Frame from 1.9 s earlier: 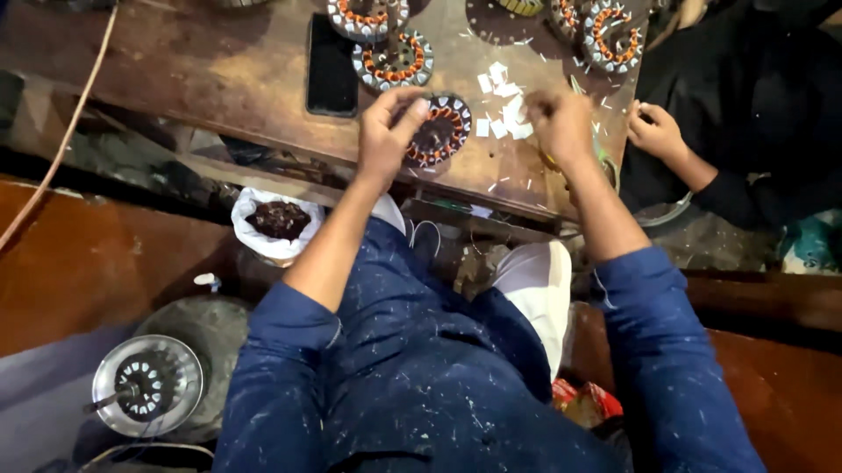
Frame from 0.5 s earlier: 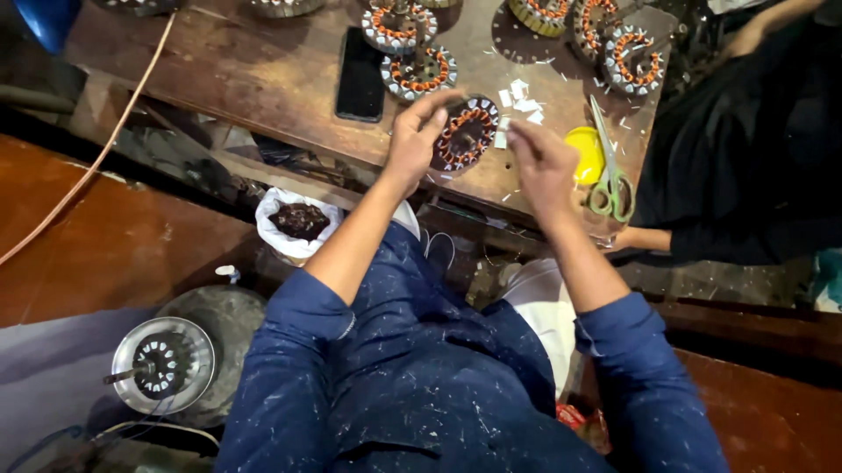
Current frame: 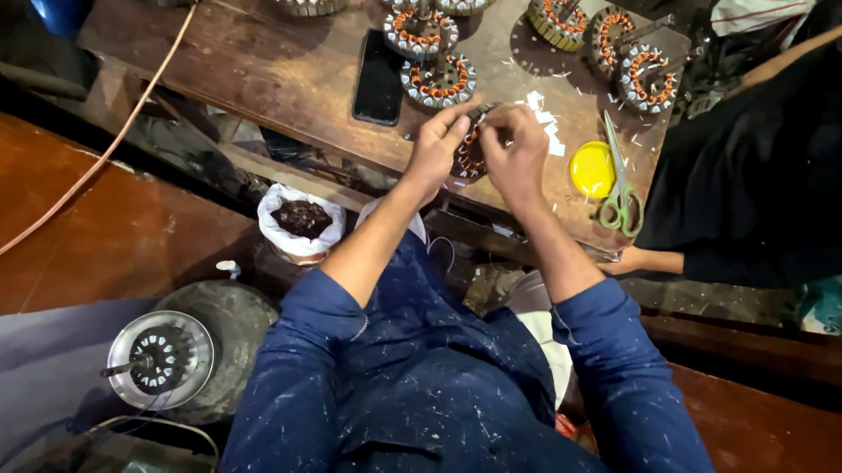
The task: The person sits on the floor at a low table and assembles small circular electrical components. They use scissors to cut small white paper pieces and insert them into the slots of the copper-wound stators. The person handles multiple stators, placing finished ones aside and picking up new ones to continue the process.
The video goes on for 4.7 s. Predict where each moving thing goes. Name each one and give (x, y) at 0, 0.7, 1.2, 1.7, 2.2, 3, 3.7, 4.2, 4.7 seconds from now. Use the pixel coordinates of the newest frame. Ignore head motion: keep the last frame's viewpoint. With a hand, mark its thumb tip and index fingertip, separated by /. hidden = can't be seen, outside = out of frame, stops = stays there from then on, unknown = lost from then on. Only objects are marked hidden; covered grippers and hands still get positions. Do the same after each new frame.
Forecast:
dark copper-wound stator: (475, 145) (476, 146) (490, 155) (487, 159) (482, 160) (484, 161) (481, 160) (486, 166) (495, 169)
small white paper piece: hidden hidden hidden hidden hidden hidden (552, 140) (546, 142) (522, 123)
left hand: (468, 120)/(479, 105) (470, 123)/(483, 107) (473, 130)/(482, 119) (478, 134)/(488, 125) (480, 133)/(493, 125) (477, 138)/(472, 128) (469, 141)/(463, 132) (478, 140)/(471, 131) (520, 129)/(524, 114)
right hand: (486, 126)/(491, 123) (492, 124)/(496, 121) (528, 132)/(526, 119) (513, 142)/(517, 133) (500, 135)/(504, 132) (568, 135)/(569, 123) (567, 130)/(559, 119) (554, 137)/(561, 133) (592, 196)/(611, 176)

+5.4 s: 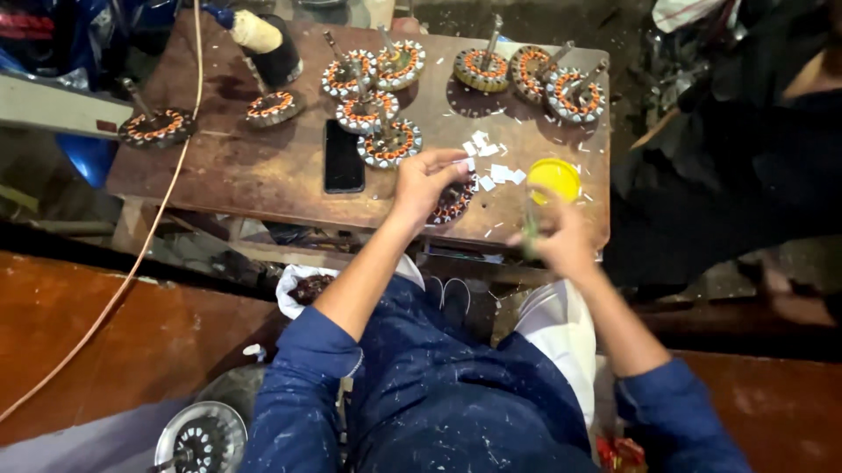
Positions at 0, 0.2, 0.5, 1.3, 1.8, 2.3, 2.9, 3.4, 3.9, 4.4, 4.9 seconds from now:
green-handled scissors: (530, 221) (486, 216) (487, 213) (513, 195) (513, 195) (513, 195) (513, 195) (513, 195) (513, 195) (513, 195) (531, 172)
small white paper piece: hidden hidden hidden hidden hidden hidden hidden hidden hidden (478, 151) (449, 163)
left hand: (461, 170)/(463, 157) (463, 174)/(466, 161) (465, 182)/(466, 170) (464, 184)/(463, 177) (458, 175)/(455, 168) (446, 166)/(447, 151) (425, 179)/(433, 174) (425, 181)/(424, 172) (422, 181)/(416, 175) (430, 182)/(421, 175) (445, 166)/(445, 153)
right hand: (515, 245)/(534, 192) (463, 257)/(482, 189) (462, 260)/(482, 189) (481, 189)/(472, 174) (477, 176)/(466, 168) (468, 164)/(473, 167) (432, 179)/(437, 177) (447, 171)/(450, 158) (485, 152)/(478, 144) (483, 154)/(482, 144) (535, 199)/(535, 168)

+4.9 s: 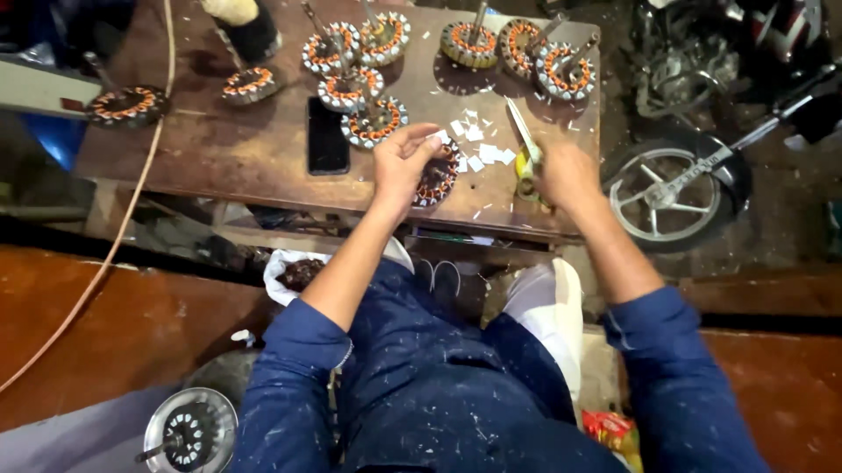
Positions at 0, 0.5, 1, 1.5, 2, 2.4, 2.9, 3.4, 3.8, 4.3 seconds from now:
green-handled scissors: (529, 147) (516, 149) (447, 189) (533, 150) stops
small white paper piece: (442, 137) (442, 135) (446, 144) (455, 155) (443, 160) (451, 138) hidden hidden hidden hidden
left hand: (438, 140)/(438, 126) (437, 138)/(437, 123) (438, 149)/(440, 138) (446, 172)/(446, 163) (443, 162)/(445, 150) (408, 163)/(403, 143) (406, 165)/(413, 155) (406, 151)/(412, 140) (407, 151)/(413, 139) (411, 161)/(403, 153)
right hand: (531, 176)/(532, 143) (519, 182)/(525, 140) (436, 231)/(455, 165) (531, 203)/(533, 199) (456, 165)/(443, 156) (454, 151)/(457, 150) (417, 157)/(418, 154) (418, 155)/(416, 151) (408, 154)/(405, 149) (478, 113)/(476, 102)

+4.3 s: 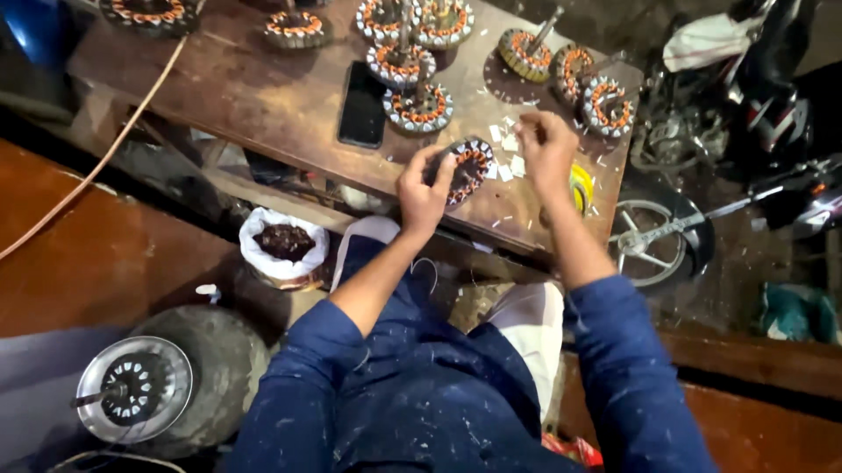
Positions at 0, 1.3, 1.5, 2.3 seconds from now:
green-handled scissors: (578, 192) (578, 192) (565, 168) (491, 197)
small white paper piece: (518, 127) (500, 158) (496, 149) (488, 152)
left hand: (449, 163)/(441, 152) (498, 166)/(499, 152) (491, 156)/(493, 140) (478, 155)/(481, 143)
right hand: (521, 130)/(522, 119) (525, 176)/(516, 171) (559, 201)/(574, 190) (463, 239)/(496, 175)

